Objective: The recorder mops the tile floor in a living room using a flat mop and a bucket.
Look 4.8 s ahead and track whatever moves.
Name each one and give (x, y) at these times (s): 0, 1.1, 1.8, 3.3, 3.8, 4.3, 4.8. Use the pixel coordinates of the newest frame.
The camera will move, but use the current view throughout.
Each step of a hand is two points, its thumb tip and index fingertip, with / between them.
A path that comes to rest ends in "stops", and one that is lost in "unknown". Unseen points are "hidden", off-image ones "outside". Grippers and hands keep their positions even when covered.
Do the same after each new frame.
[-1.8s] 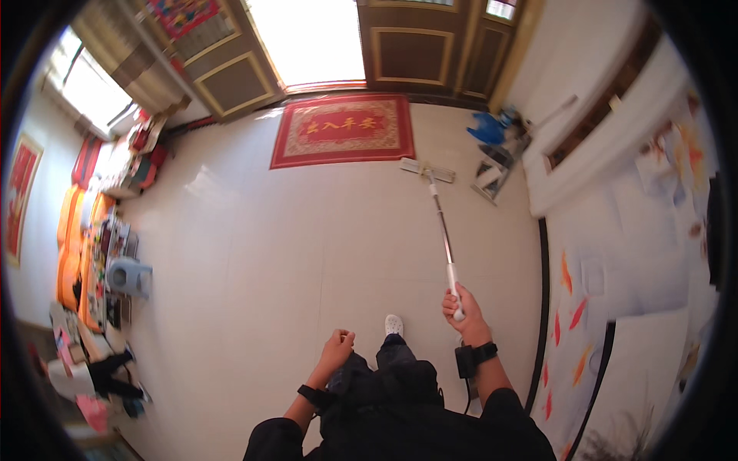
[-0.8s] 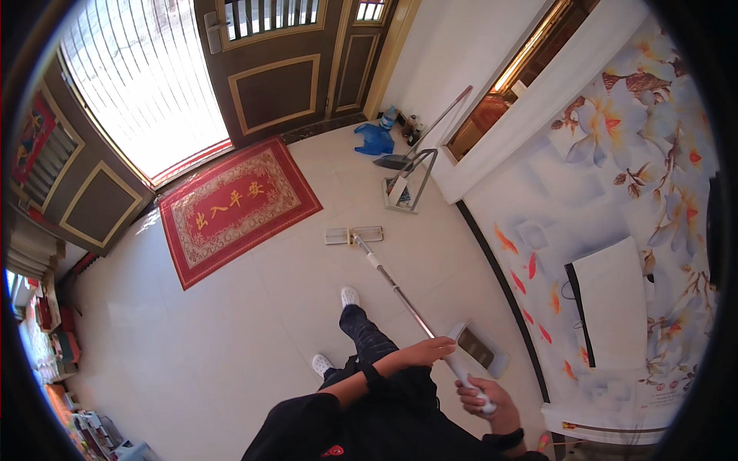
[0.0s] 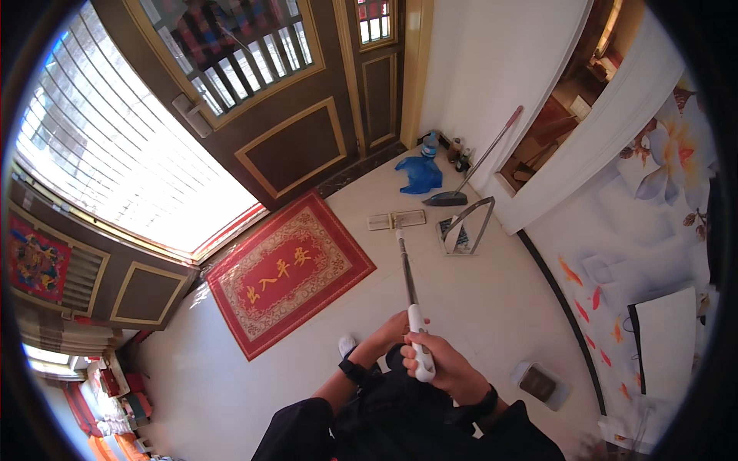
flat mop with metal pole and white grip: (407, 271) (353, 311) (346, 322) (366, 256) (380, 322) (411, 448) (465, 460)
left hand: (420, 326)/(425, 316) (352, 327)/(346, 332) (344, 335)/(341, 342) (360, 288)/(357, 288) (383, 341)/(381, 336) (377, 453)/(368, 447) (402, 460)/(399, 458)
right hand: (414, 336)/(410, 344) (307, 414)/(307, 414) (311, 412)/(313, 412) (333, 338)/(340, 341) (353, 429)/(355, 426) outside outside

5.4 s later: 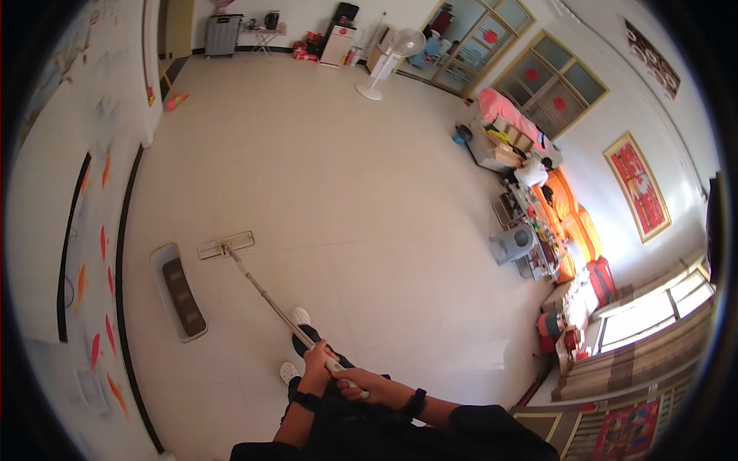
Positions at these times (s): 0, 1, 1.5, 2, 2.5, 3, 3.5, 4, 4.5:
flat mop with metal pole and white grip: (268, 298) (186, 162) (163, 147) (167, 93) (178, 104) (198, 71) (198, 77) (204, 62) (209, 58)
left hand: (323, 339)/(323, 349) (172, 223)/(177, 227) (119, 200)/(125, 199) (148, 108)/(151, 108) (143, 123)/(145, 124) (177, 76)/(178, 75) (175, 82)/(176, 79) (179, 75)/(180, 75) (180, 67)/(179, 68)
right hand: (336, 372)/(340, 376) (173, 214)/(176, 237) (154, 190)/(154, 198) (161, 125)/(160, 129) (162, 138)/(161, 143) (182, 96)/(180, 101) (180, 103)/(180, 105) (190, 75)/(189, 77) (196, 67)/(195, 70)

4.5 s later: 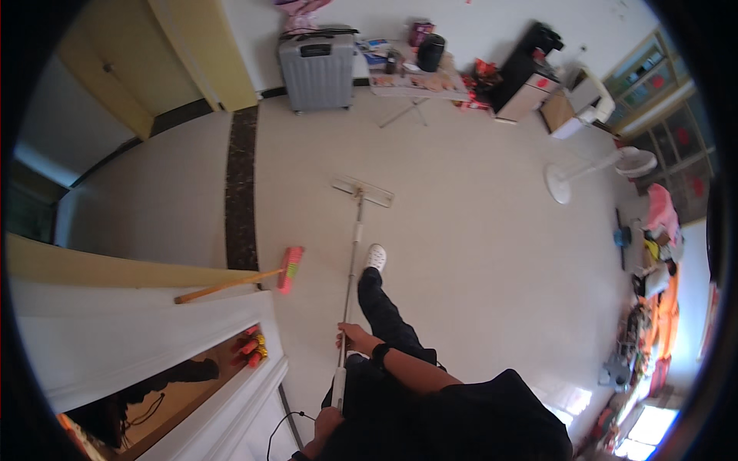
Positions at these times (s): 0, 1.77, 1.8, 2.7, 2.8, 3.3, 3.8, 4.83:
flat mop with metal pole and white grip: (351, 274) (330, 91) (333, 89) (433, 111) (433, 107) (416, 100) (403, 150) (508, 147)
left hand: (341, 421)/(340, 419) (289, 34)/(295, 20) (290, 34)/(295, 22) (386, 73)/(387, 67) (381, 78)/(384, 71) (322, 122)/(328, 118) (287, 174)/(292, 179) (457, 161)/(462, 161)
right hand: (338, 325)/(338, 330) (342, 125)/(345, 131) (346, 124)/(347, 131) (425, 148)/(420, 147) (425, 147)/(418, 144) (356, 139)/(349, 138) (291, 164)/(288, 175) (456, 154)/(451, 159)

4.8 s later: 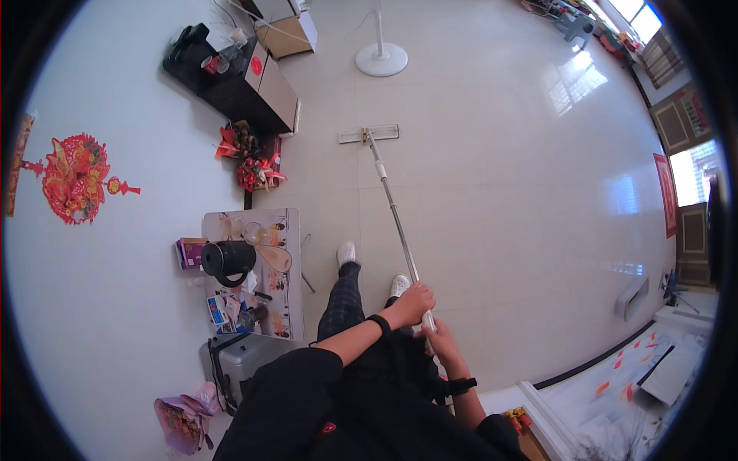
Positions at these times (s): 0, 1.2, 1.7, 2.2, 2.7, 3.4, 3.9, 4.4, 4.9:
flat mop with metal pole and white grip: (393, 209) (391, 109) (373, 48) (370, 11) outside (431, 36) (390, 45) (355, 63) (319, 78)
left hand: (427, 311)/(429, 307) (443, 140)/(446, 141) (418, 70)/(418, 69) (391, 40)/(388, 39) (406, 17)/(402, 17) (454, 42)/(449, 46) (406, 51)/(398, 58) (360, 52)/(368, 54) (334, 73)/(340, 68)
right hand: (428, 324)/(428, 322) (500, 155)/(515, 164) (457, 47)/(472, 53) outside outside outside outside outside outside

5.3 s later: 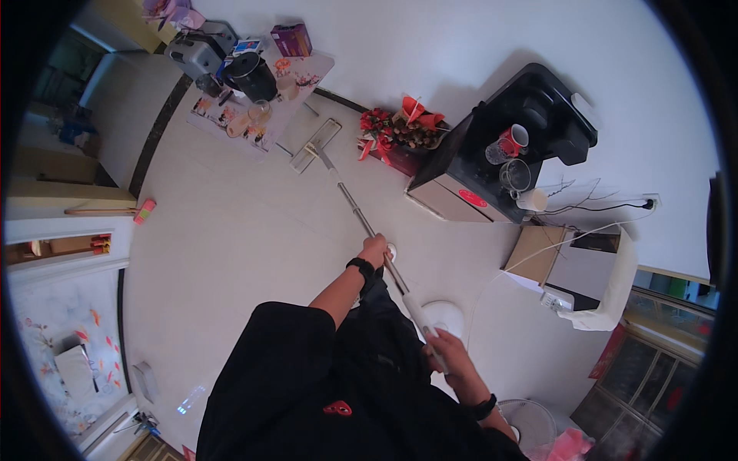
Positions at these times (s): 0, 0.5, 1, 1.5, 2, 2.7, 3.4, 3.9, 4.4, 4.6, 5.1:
flat mop with metal pole and white grip: (359, 213) (357, 181) (317, 182) (266, 202) (320, 286) (321, 278) (310, 183) (315, 191) (343, 264) (352, 285) (360, 305)
left hand: (381, 237)/(385, 245) (377, 202)/(380, 204) (349, 188)/(348, 194) (297, 203)/(295, 211) (346, 289)/(348, 293) (345, 287)/(345, 293) (249, 290)/(259, 295) (246, 347)/(251, 349) outside outside outside
right hand: (428, 337)/(424, 334) (445, 282)/(441, 287) (370, 290)/(366, 295) (238, 315)/(245, 311) (341, 420)/(333, 413) (349, 423)/(345, 415) (385, 329)/(379, 320) (386, 334)/(378, 325) (375, 367)/(371, 357) (385, 390)/(381, 379) (384, 406)/(384, 399)

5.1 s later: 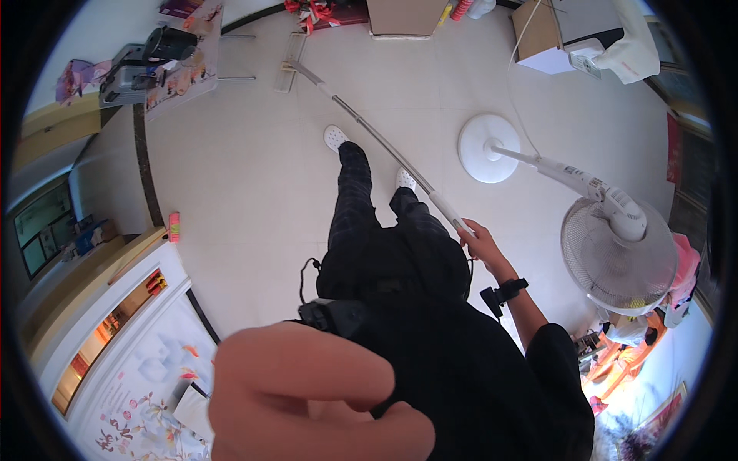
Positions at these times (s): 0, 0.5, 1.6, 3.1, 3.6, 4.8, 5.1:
flat mop with metal pole and white grip: (357, 118) (312, 80) (298, 86) (267, 66) (295, 91) (331, 117) (326, 107)
left hand: (378, 413)/(347, 425) (188, 203)/(184, 179) (352, 139)/(341, 141) (319, 67)/(326, 73) (338, 92)/(340, 99) (393, 100)/(396, 102) (383, 90)/(387, 92)
right hand: (459, 229)/(457, 222) (415, 168)/(417, 168) (391, 174)/(389, 175) (352, 139)/(367, 110) (417, 179)/(406, 130) (566, 88)/(563, 77) (559, 70)/(553, 53)

